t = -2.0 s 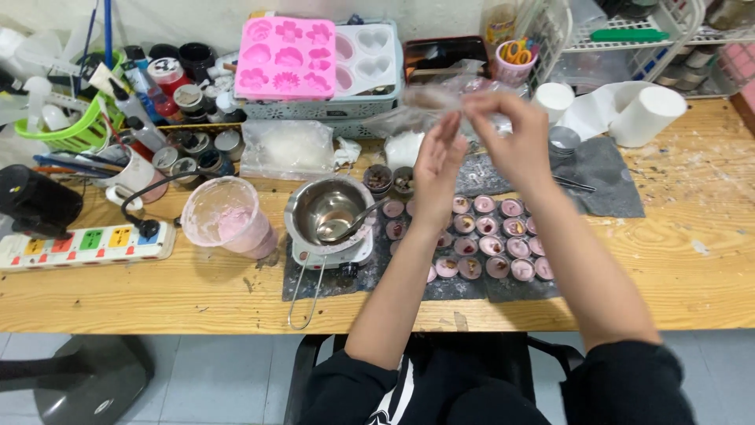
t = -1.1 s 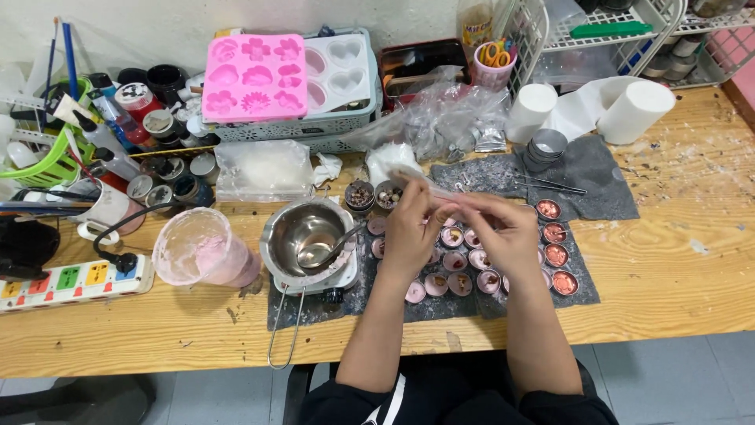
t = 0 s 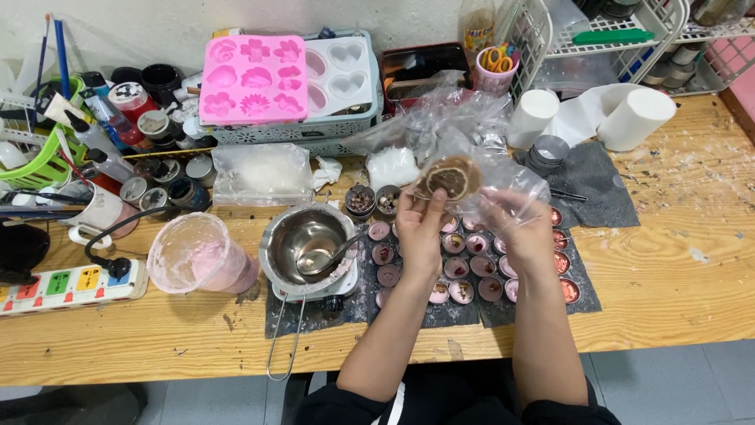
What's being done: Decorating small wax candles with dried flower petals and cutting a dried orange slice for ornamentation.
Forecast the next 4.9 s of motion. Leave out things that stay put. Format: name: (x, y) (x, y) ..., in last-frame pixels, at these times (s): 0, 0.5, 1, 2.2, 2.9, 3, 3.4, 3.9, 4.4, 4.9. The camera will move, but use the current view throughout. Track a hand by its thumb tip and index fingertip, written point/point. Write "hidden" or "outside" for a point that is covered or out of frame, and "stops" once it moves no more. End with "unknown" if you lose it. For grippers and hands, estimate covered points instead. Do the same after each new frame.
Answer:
clear plastic bag of dried orange slices: (474, 185) (495, 184) (496, 180) (455, 169) (410, 148) (400, 137) (409, 133) (437, 147) (450, 155) (418, 156)
dried orange slice: hidden (476, 183) (481, 182) (527, 186) (416, 134) (406, 131) (408, 103) (430, 144) (440, 192) (431, 195)
left hand: (440, 192)/(432, 182) (448, 193)/(458, 198) (457, 198)/(450, 189) (430, 187)/(426, 177) (419, 199)/(418, 185) (419, 197)/(415, 186) (426, 191)/(422, 176) (423, 185)/(418, 171) (437, 190)/(439, 187) (428, 194)/(430, 192)
right hand: (483, 205)/(483, 195) (493, 195)/(495, 180) (497, 192)/(507, 184) (539, 189)/(541, 183) (424, 128)/(421, 114) (415, 130)/(412, 116) (416, 104)/(419, 94) (443, 141)/(446, 132) (477, 162)/(498, 145) (403, 126)/(397, 120)

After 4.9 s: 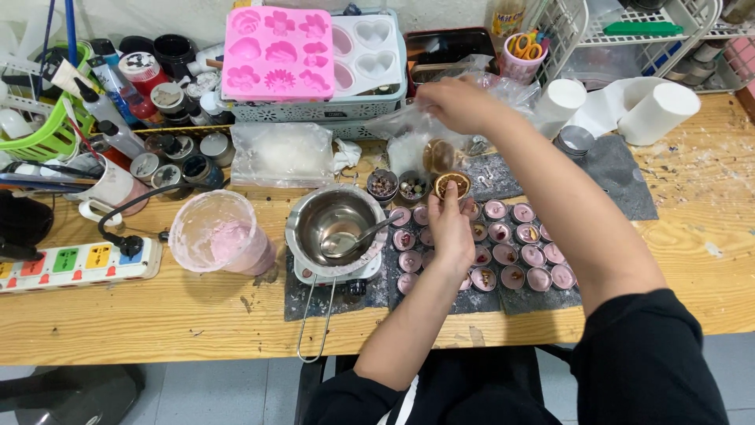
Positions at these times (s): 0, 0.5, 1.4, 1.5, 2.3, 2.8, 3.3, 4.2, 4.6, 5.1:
dried orange slice: (452, 185) (455, 187) (475, 185) (471, 198) (477, 254) (473, 245) (478, 253) (482, 238) (479, 237) (511, 233)
orange-handled scissors: (525, 50) (525, 50) (525, 50) (525, 50) (525, 50) (525, 50) (525, 50) (521, 48) (553, 18) (505, 246)
left hand: (450, 185)/(451, 182) (452, 187)/(453, 182) (475, 185)/(469, 173) (470, 198)/(458, 174) (473, 263)/(469, 239) (470, 261)/(464, 231) (477, 249)/(474, 241) (476, 235)/(476, 228) (470, 229)/(465, 212) (480, 227)/(503, 220)
right hand: (428, 112)/(422, 105) (421, 114)/(416, 79) (575, 185)/(573, 179) (570, 188)/(569, 179) (528, 210)/(523, 202) (488, 254)/(485, 239) (489, 256)/(485, 244) (534, 54)/(538, 51) (553, 18)/(556, 25) (505, 285)/(511, 279)

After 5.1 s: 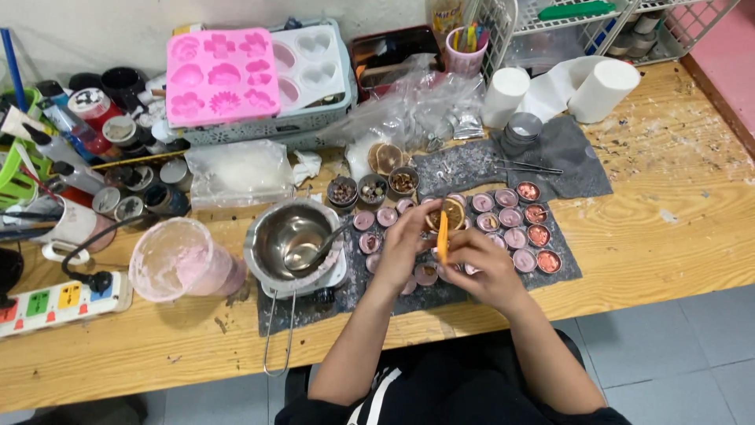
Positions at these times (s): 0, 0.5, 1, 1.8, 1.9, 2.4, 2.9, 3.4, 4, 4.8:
dried orange slice: (446, 215) (440, 206) (432, 202) (439, 203) (443, 208) (444, 202) (441, 200) (445, 214) (449, 215) (456, 210)
orange-handled scissors: (444, 228) (431, 246) (464, 248) (446, 262) (447, 258) (452, 254) (452, 260) (461, 269) (460, 264) (462, 258)
left hand: (417, 212)/(439, 204) (432, 223)/(431, 199) (421, 212)/(404, 189) (427, 207)/(419, 193) (431, 209)/(427, 197) (435, 211)/(429, 195) (428, 207)/(430, 210) (432, 213)/(432, 219) (436, 216)/(430, 205) (441, 219)/(440, 195)
right hand: (444, 263)/(448, 256) (433, 269)/(432, 265) (452, 285)/(452, 289) (442, 295)/(444, 292) (442, 291)/(441, 287) (445, 282)/(448, 290) (449, 289)/(450, 295) (462, 303)/(472, 307) (462, 296)/(467, 304) (463, 290)/(471, 301)

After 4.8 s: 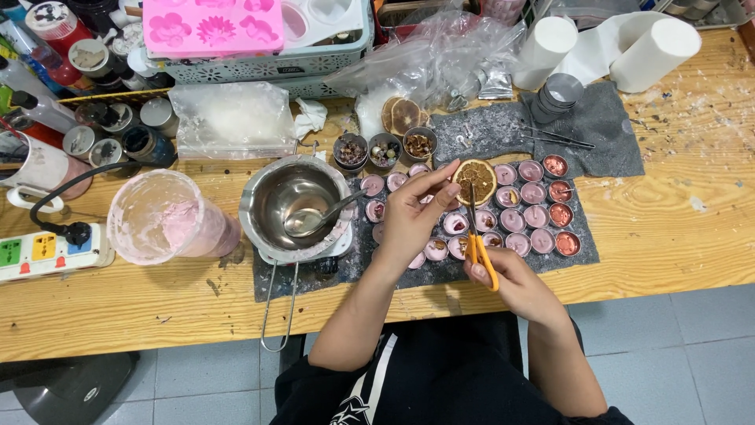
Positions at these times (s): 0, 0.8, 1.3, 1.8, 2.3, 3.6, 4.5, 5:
dried orange slice: (474, 182) (469, 178) (446, 158) (444, 156) (434, 157) stops
orange-handled scissors: (474, 235) (473, 238) (539, 164) (490, 106) stops
left hand: (456, 190)/(457, 162) (457, 199)/(457, 184) (437, 178)/(432, 163) (432, 175)/(428, 158) (432, 173)/(424, 164) stops
right hand: (469, 268)/(475, 279) (468, 270)/(478, 282) (544, 196)/(544, 192) (515, 111)/(513, 99) (455, 188)/(458, 177) (497, 197)/(502, 188) (551, 192)/(552, 182) (552, 172)/(556, 164)

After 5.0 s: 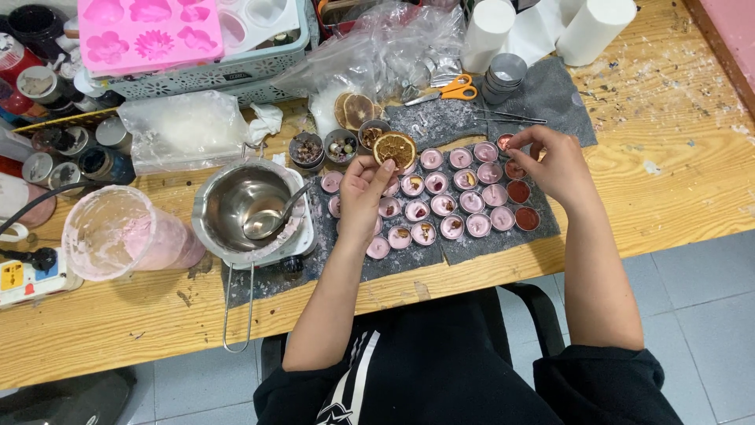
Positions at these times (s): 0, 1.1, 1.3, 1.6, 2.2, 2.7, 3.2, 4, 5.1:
dried orange slice: (394, 150) (397, 152) (397, 154) (397, 153) (396, 152) (397, 153) (401, 155) (395, 149) (382, 139)
orange-handled scissors: (445, 92) (445, 92) (445, 92) (445, 92) (445, 92) (445, 92) (445, 92) (448, 91) (460, 177)
right hand: (510, 153)/(513, 145) (500, 150)/(505, 138) (500, 155)/(501, 145) (503, 158)/(497, 152) (501, 155)/(504, 147) (505, 161)/(506, 150) (476, 149)/(480, 139) (477, 91)/(470, 88) (461, 201)/(460, 196)

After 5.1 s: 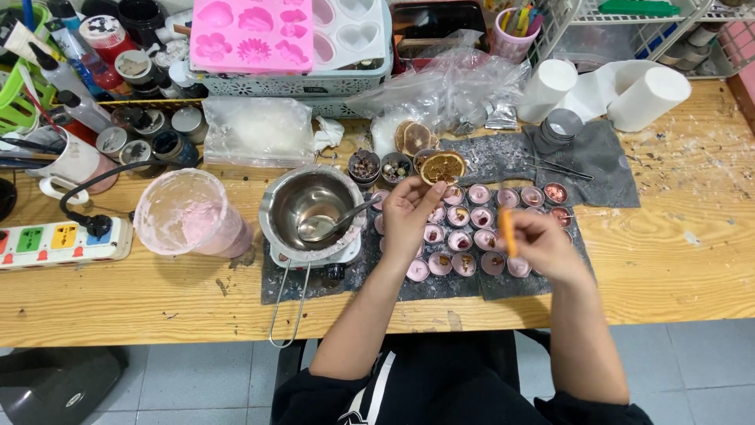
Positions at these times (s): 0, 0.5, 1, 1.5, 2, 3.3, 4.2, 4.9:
orange-handled scissors: (505, 217) (456, 223) (453, 219) (451, 225) (454, 223) (530, 192) (498, 150) (498, 150)
left hand: (439, 188)/(438, 184) (434, 190)/(435, 197) (436, 193)/(438, 197) (430, 184)/(447, 176) (432, 182)/(452, 174) (425, 180)/(447, 175) (428, 184)/(445, 179) (433, 186)/(444, 175)
right hand: (505, 240)/(503, 234) (458, 258)/(456, 251) (453, 254)/(450, 243) (447, 255)/(445, 253) (451, 255)/(447, 260) (537, 221)/(540, 224) (465, 185)/(468, 173) (522, 195)/(524, 186)

